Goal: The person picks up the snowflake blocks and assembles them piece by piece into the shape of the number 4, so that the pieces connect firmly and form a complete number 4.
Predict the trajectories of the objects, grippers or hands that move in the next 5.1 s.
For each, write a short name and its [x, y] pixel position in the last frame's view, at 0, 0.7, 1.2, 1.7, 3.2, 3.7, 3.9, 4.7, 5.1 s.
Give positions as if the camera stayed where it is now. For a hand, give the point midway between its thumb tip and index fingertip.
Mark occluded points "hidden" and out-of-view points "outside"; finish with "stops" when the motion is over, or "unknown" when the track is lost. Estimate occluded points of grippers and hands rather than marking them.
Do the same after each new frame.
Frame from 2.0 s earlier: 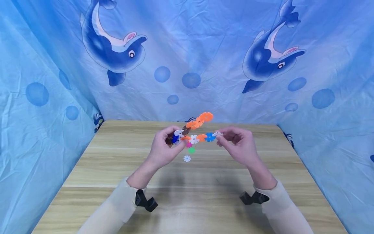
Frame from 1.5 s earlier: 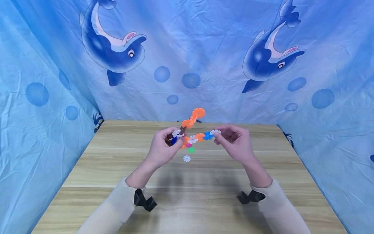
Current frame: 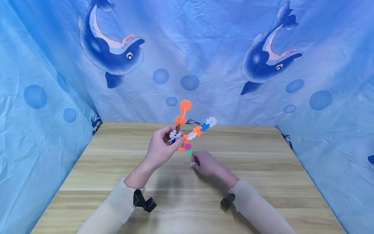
multicolored snowflake block assembly: [185, 138] [185, 143] [188, 148] [187, 149] [177, 145] stops
white snowflake block: [193, 163] [203, 135] [203, 137] [202, 139] [191, 134] stops
left hand: [180, 137] [183, 139] [189, 139] [190, 139] [177, 134] stops
right hand: [190, 165] [200, 136] [199, 137] [200, 140] [192, 139] [185, 148] [183, 151] [186, 159] [190, 159]

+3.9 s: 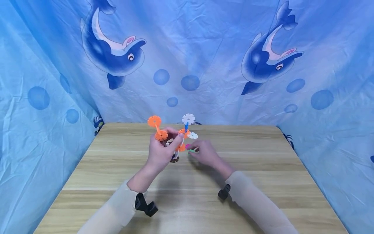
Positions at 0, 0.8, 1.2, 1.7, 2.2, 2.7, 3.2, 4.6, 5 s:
multicolored snowflake block assembly: [178, 146] [179, 146] [179, 145] [179, 146] [180, 146] [181, 146] [184, 147] [186, 133] [183, 132]
white snowflake block: [193, 136] [194, 135] [194, 135] [193, 135] [195, 135] [197, 135] [199, 137] [204, 131] [201, 136]
green snowflake block: [192, 151] [195, 155] [196, 155] [204, 148] [210, 135] [207, 136] [206, 138] [207, 136] [199, 139]
left hand: [178, 136] [179, 135] [179, 135] [179, 135] [181, 135] [183, 135] [185, 137] [185, 131] [185, 131]
right hand: [184, 151] [187, 159] [191, 159] [198, 150] [206, 134] [203, 136] [202, 138] [207, 136] [200, 141]

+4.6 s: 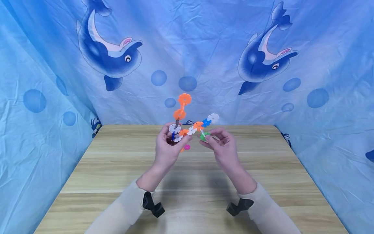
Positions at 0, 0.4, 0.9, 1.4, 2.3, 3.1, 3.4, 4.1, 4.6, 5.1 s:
multicolored snowflake block assembly: [183, 133] [181, 132] [177, 132] [175, 135] [181, 138] stops
white snowflake block: [202, 131] [199, 136] [195, 137] [191, 138] [197, 143] [196, 143] [197, 142] [196, 143] stops
green snowflake block: [205, 136] [197, 140] [194, 142] [190, 144] [196, 148] [194, 147] [194, 147] [194, 149] stops
magenta snowflake block: [187, 147] [187, 147] [187, 147] [187, 147] [192, 156] [200, 154] [200, 149] [200, 129] [198, 130] [197, 129]
left hand: [182, 132] [183, 132] [186, 131] [183, 133] [191, 141] [190, 140] stops
right hand: [205, 136] [198, 141] [193, 143] [186, 145] [184, 152] [195, 157] [206, 139] [199, 130] [195, 130] [193, 136]

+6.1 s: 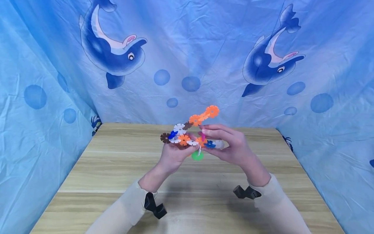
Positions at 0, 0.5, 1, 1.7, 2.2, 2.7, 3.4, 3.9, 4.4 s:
multicolored snowflake block assembly: [184, 140] [184, 140] [185, 140] [187, 143] [187, 143] [188, 143] [187, 140] [190, 141] [192, 144]
magenta snowflake block: [203, 136] [204, 137] [205, 138] [207, 137] [207, 138] [208, 140] [207, 136] [209, 136] [213, 137]
left hand: [194, 142] [194, 142] [195, 141] [196, 146] [198, 144] [198, 144] [197, 142] [200, 142] [201, 147]
right hand: [200, 142] [200, 144] [202, 144] [206, 141] [206, 144] [206, 145] [204, 141] [208, 143] [212, 140]

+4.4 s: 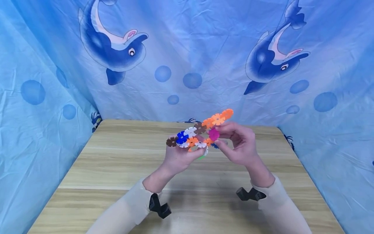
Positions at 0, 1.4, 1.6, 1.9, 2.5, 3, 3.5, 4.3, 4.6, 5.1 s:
multicolored snowflake block assembly: [193, 142] [191, 140] [192, 141] [191, 140] [182, 142] [181, 141] [177, 136] [181, 136] stops
white snowflake block: [206, 151] [203, 154] [204, 156] [205, 153] [201, 148] [198, 148] [193, 145] [196, 148] stops
green snowflake block: [202, 156] [196, 160] [197, 161] [201, 159] [199, 155] [196, 154] [191, 151] [192, 154] stops
magenta snowflake block: [214, 135] [213, 144] [213, 146] [214, 141] [202, 135] [202, 134] [197, 131] [202, 133] [204, 136] [204, 136]
orange snowflake block: hidden hidden hidden hidden hidden [197, 158] [215, 128] [205, 125] [207, 127] [206, 127]
left hand: [202, 144] [200, 147] [202, 149] [201, 145] [193, 143] [192, 140] [189, 136] [193, 137] stops
right hand: [213, 137] [215, 144] [214, 146] [215, 139] [185, 157] [190, 157] [212, 128] [205, 123] [206, 127] [204, 128]

